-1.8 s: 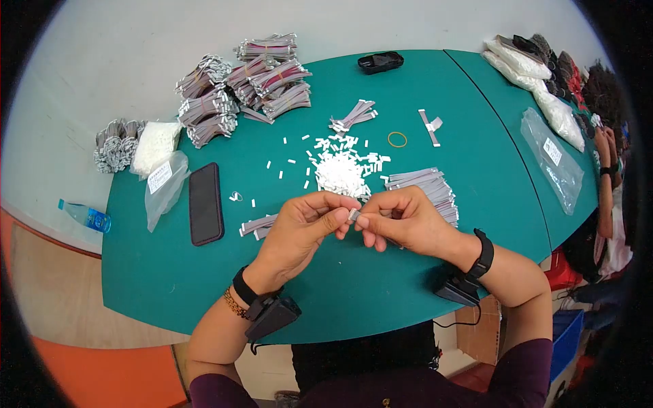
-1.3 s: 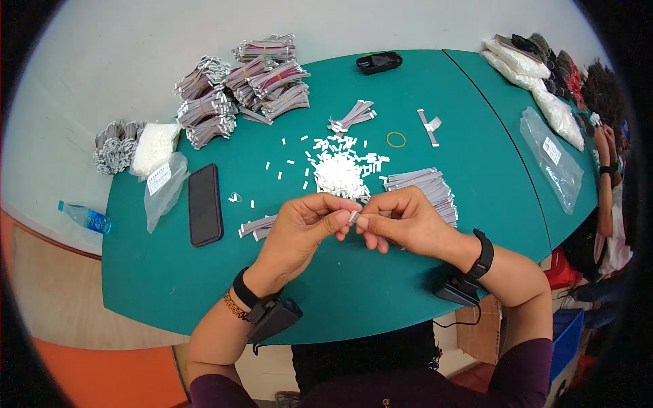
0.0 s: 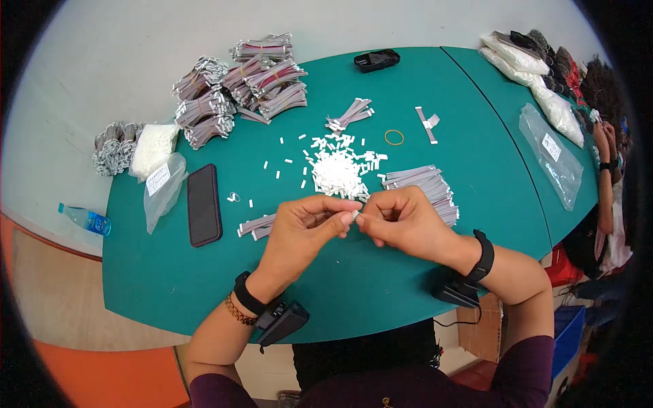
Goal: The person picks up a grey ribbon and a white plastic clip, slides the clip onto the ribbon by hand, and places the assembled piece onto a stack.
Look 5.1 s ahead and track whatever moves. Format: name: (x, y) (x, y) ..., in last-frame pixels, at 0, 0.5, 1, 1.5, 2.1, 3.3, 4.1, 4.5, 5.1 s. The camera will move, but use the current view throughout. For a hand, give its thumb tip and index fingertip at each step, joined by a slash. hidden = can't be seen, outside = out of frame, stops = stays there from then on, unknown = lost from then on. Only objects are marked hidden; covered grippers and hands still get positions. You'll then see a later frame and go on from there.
grey ribbon cable: (359, 215) (361, 215) (361, 214) (358, 216) (357, 213) (393, 239) (384, 244) (358, 211) (353, 224)
left hand: (349, 217)/(357, 206) (350, 218)/(358, 205) (352, 218)/(358, 206) (350, 214)/(358, 204) (349, 215)/(354, 204) (349, 216)/(356, 203) (350, 223)/(358, 207) (339, 201)/(354, 199) (352, 214)/(343, 229)
right hand: (359, 220)/(374, 236) (359, 222)/(376, 237) (360, 222)/(374, 235) (359, 218)/(366, 232) (358, 220)/(362, 229) (359, 216)/(366, 228) (360, 224)/(362, 239) (358, 218)/(361, 232) (357, 226)/(370, 244)

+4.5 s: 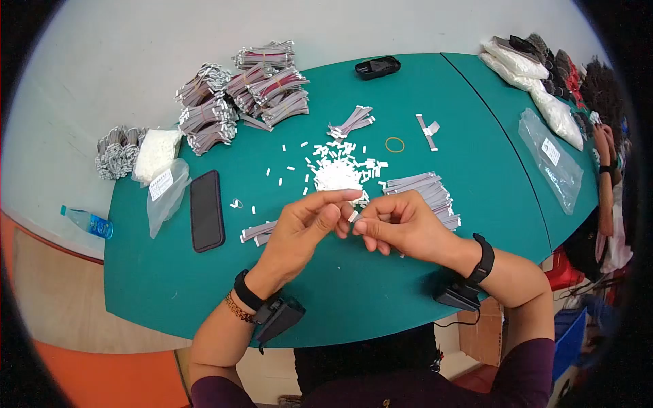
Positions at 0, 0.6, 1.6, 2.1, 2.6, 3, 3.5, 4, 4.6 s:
grey ribbon cable: (359, 218) (355, 231) (356, 227) (347, 211) (301, 205) (265, 226) hidden hidden hidden
left hand: (341, 209)/(355, 206) (354, 221)/(345, 236) (352, 218)/(348, 238) (329, 200)/(323, 218) (264, 197)/(263, 219) (249, 240)/(235, 250) (277, 248)/(274, 218) (266, 249)/(262, 226) (255, 248)/(252, 233)
right hand: (359, 225)/(363, 238) (358, 233)/(371, 250) (361, 229)/(364, 242) (367, 221)/(371, 237) (382, 176)/(371, 178) (379, 179)/(369, 184) (376, 188)/(365, 189) (291, 233)/(285, 214) (343, 233)/(334, 221)

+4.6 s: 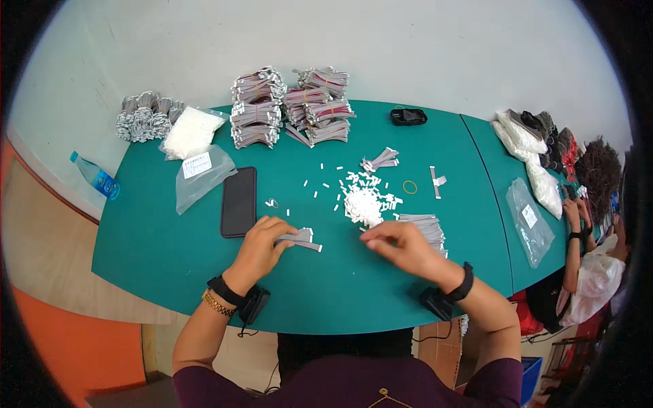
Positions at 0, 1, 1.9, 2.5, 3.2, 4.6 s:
small stack of grey ribbons with clips: (298, 239) (295, 238) (299, 236) (269, 241) stops
left hand: (291, 245)/(293, 233) (290, 245)/(292, 234) (289, 245)/(291, 235) (365, 247)/(370, 232) (409, 256)/(410, 242) (405, 244)/(408, 239)
right hand: (373, 246)/(367, 237) (288, 219)/(285, 216) (335, 211)/(321, 207) (404, 192)/(397, 190) (421, 182)/(410, 182) (425, 192)/(414, 199)

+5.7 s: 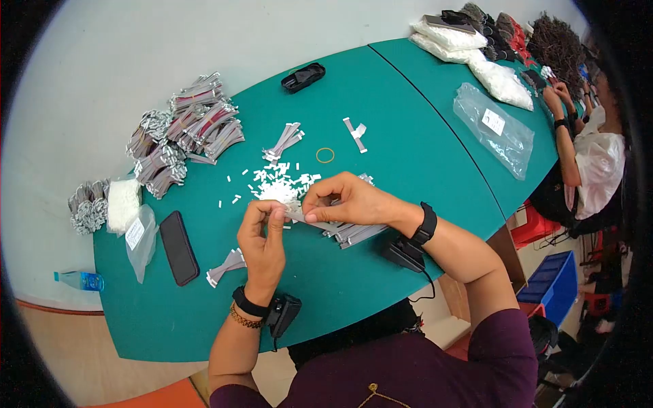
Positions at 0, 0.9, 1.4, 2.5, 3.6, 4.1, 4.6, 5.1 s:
grey ribbon cable: (298, 216) (315, 189) (303, 171) (285, 189) (293, 193) (301, 205) (306, 210) (304, 214)
left hand: (282, 208)/(282, 210) (317, 226)/(310, 210) (392, 265)/(390, 233) (392, 264)/(377, 226) (289, 196)/(289, 195) (289, 198)/(289, 201) (290, 202)/(292, 204) (284, 205)/(289, 205)
right hand: (310, 221)/(311, 220) (312, 183)/(312, 188) (305, 168)/(304, 172) (293, 191)/(297, 185) (299, 196)/(301, 198) (299, 206)/(299, 207) (300, 204)/(298, 209) (299, 201)/(296, 215)

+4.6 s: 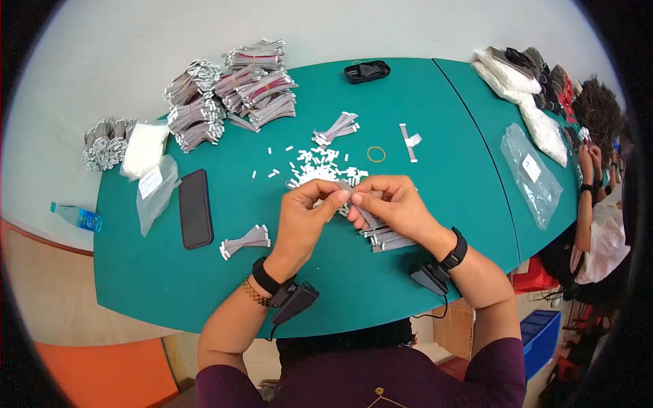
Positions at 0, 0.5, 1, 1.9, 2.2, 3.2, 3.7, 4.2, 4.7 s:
grey ribbon cable: (359, 205) (357, 209) (356, 205) (351, 204) (352, 209) (349, 207) stops

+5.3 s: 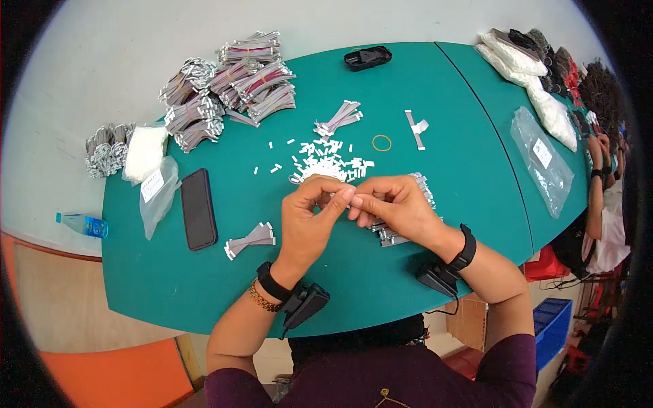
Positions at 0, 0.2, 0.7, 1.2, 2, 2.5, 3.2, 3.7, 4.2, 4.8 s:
white plastic clip: hidden hidden hidden (340, 194) (345, 195) (346, 196) (348, 197) (350, 197) stops
left hand: (348, 193)/(348, 192) (347, 195)/(348, 193) (328, 214)/(329, 204) (338, 193)/(343, 193) (341, 192)/(348, 186) unknown
right hand: (356, 198)/(351, 207) (357, 198)/(352, 206) (362, 191)/(357, 200) (363, 192)/(357, 201) (358, 203)/(355, 209) (358, 204)/(356, 211) (358, 203)/(356, 210) (359, 202)/(360, 213) stops

